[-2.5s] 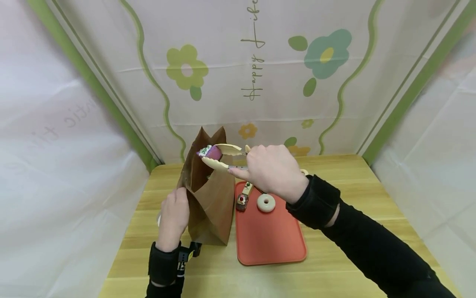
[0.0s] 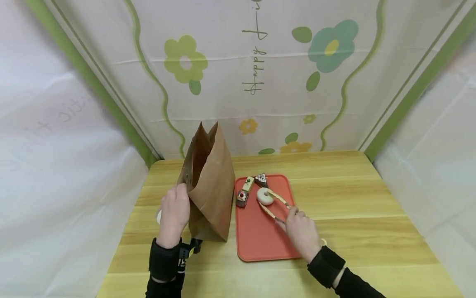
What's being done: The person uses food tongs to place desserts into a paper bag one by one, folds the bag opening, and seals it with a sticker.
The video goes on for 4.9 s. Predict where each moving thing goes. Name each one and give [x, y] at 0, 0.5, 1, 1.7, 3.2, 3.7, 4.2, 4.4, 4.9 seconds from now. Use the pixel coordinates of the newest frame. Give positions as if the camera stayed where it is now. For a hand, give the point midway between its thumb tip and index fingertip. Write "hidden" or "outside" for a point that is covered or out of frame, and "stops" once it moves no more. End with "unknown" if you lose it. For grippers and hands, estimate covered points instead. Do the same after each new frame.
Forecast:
cream food tongs: [280, 212] [281, 212] [281, 208] [286, 187] [227, 156] [234, 152] [236, 152] [236, 151] [252, 147]
white donut: [265, 196] [264, 197] [262, 189] [266, 161] [202, 145] [213, 157] hidden hidden hidden
right hand: [287, 219] [287, 222] [289, 221] [295, 204] [243, 169] [246, 167] [250, 165] [250, 163] [260, 155]

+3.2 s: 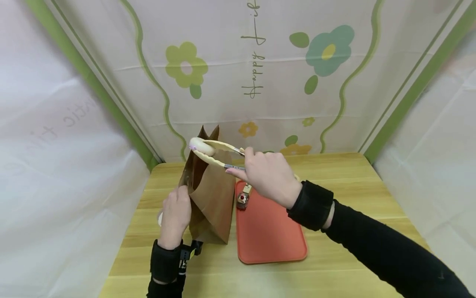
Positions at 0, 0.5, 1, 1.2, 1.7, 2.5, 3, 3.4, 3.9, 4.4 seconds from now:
cream food tongs: [227, 158] [233, 154] [235, 153] [235, 153] [251, 149] [276, 185] [275, 193] stops
white donut: [202, 147] [212, 158] hidden hidden hidden hidden hidden hidden hidden hidden
right hand: [242, 171] [245, 168] [249, 167] [249, 165] [259, 156] [281, 198] [279, 204] stops

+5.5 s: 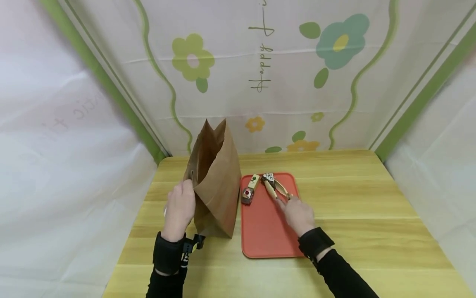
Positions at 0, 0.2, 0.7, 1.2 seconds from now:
cream food tongs: [281, 195] [282, 191] [272, 164] [238, 146]
triangular chocolate cake slice: [269, 180] [269, 173] [254, 139] [210, 124]
right hand: [289, 210] [290, 204] [280, 182] [251, 165]

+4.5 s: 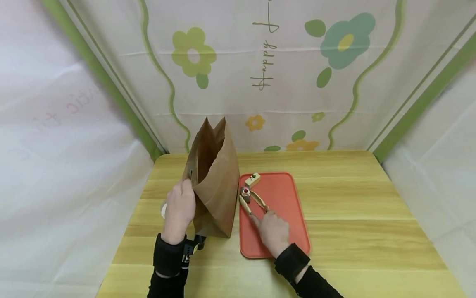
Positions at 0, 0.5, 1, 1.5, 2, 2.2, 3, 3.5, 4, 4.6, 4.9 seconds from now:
cream food tongs: [257, 210] [264, 212] [268, 218] [272, 216] [274, 211] [276, 208] [277, 191] [275, 179] [253, 156] [235, 148] [234, 147]
chocolate roll cake with cherry: [245, 194] [251, 195] [255, 200] [260, 196] [261, 191] [264, 185] [261, 165] [257, 152] [227, 129] [210, 133] [210, 134]
right hand: [260, 223] [267, 226] [272, 232] [277, 231] [277, 226] [279, 223] [282, 208] [282, 199] [264, 177] [245, 164] [244, 164]

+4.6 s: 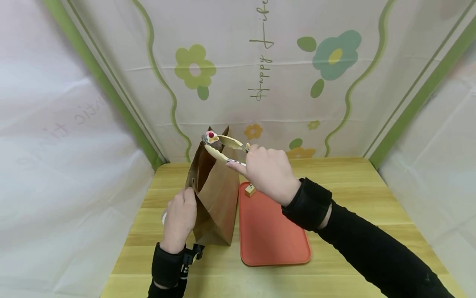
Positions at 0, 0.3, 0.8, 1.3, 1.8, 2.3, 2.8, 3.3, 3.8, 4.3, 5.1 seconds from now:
cream food tongs: [234, 154] [233, 153] [236, 153] [263, 147] [270, 194] [267, 195] [266, 197] [266, 198] [268, 197] [268, 198] [275, 195]
yellow rectangular cake: [250, 190] [250, 190] [250, 190] [250, 190] [250, 190] [250, 190] [250, 190] [251, 185] [253, 184] [255, 184] [260, 173]
right hand: [243, 169] [243, 168] [245, 169] [268, 161] [272, 206] [271, 208] [270, 209] [269, 210] [270, 210] [271, 211] [278, 209]

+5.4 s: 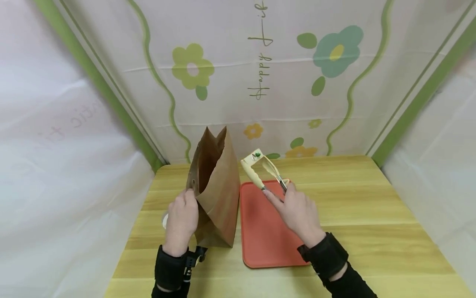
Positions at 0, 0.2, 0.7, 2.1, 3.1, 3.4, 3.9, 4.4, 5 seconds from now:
cream food tongs: [271, 183] [267, 174] [243, 164] [234, 161] [258, 170] [277, 202] [277, 214] [276, 214] [291, 211]
yellow rectangular cake: [253, 157] [247, 148] [217, 141] [208, 150] hidden hidden hidden hidden hidden
red plastic tray: [274, 223] [274, 223] [274, 223] [274, 223] [274, 223] [274, 223] [274, 223] [272, 222] [287, 219]
right hand: [277, 199] [273, 192] [252, 178] [246, 178] [261, 186] [276, 214] [282, 222] [279, 228] [296, 221]

